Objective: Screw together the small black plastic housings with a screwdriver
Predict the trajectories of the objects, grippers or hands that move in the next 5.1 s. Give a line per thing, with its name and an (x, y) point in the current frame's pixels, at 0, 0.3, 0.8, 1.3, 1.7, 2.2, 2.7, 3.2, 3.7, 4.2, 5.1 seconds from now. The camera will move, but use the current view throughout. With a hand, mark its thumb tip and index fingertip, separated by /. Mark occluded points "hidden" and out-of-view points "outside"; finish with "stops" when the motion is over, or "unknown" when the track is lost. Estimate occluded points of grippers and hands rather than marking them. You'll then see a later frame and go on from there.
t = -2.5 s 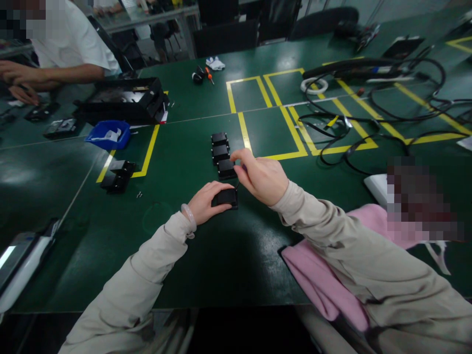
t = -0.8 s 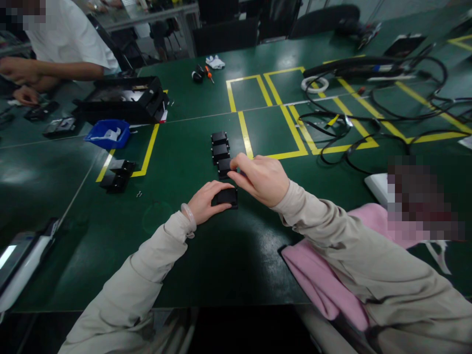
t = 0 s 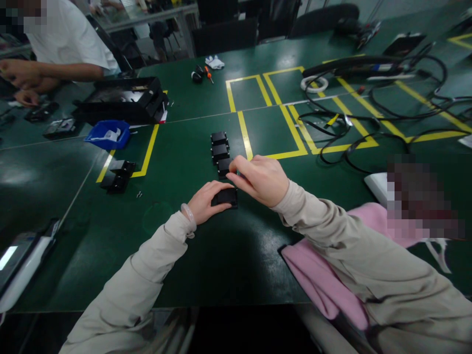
right hand: (227, 172)/(231, 169) (229, 171)/(231, 167) (230, 170)/(232, 166) (232, 169)/(230, 163) (231, 169)/(230, 162) (230, 170)/(231, 165) (222, 173)/(227, 166) (224, 170)/(227, 164) (228, 168)/(225, 162) (232, 167)/(229, 163) (233, 166)/(234, 163)

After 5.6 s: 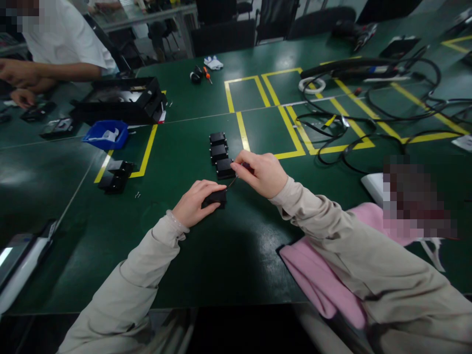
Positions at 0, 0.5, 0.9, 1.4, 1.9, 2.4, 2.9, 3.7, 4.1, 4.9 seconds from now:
purple-handled screwdriver: (243, 170) (249, 175) (250, 176) (251, 180) stops
right hand: (231, 165)/(234, 169) (242, 164)/(246, 176) (248, 168)/(245, 171) (247, 172)/(242, 173) (249, 174)/(242, 170) (248, 175)/(243, 170) (247, 175)/(245, 174) (249, 175)/(244, 172) (248, 175)/(245, 172) (247, 174)/(247, 176)

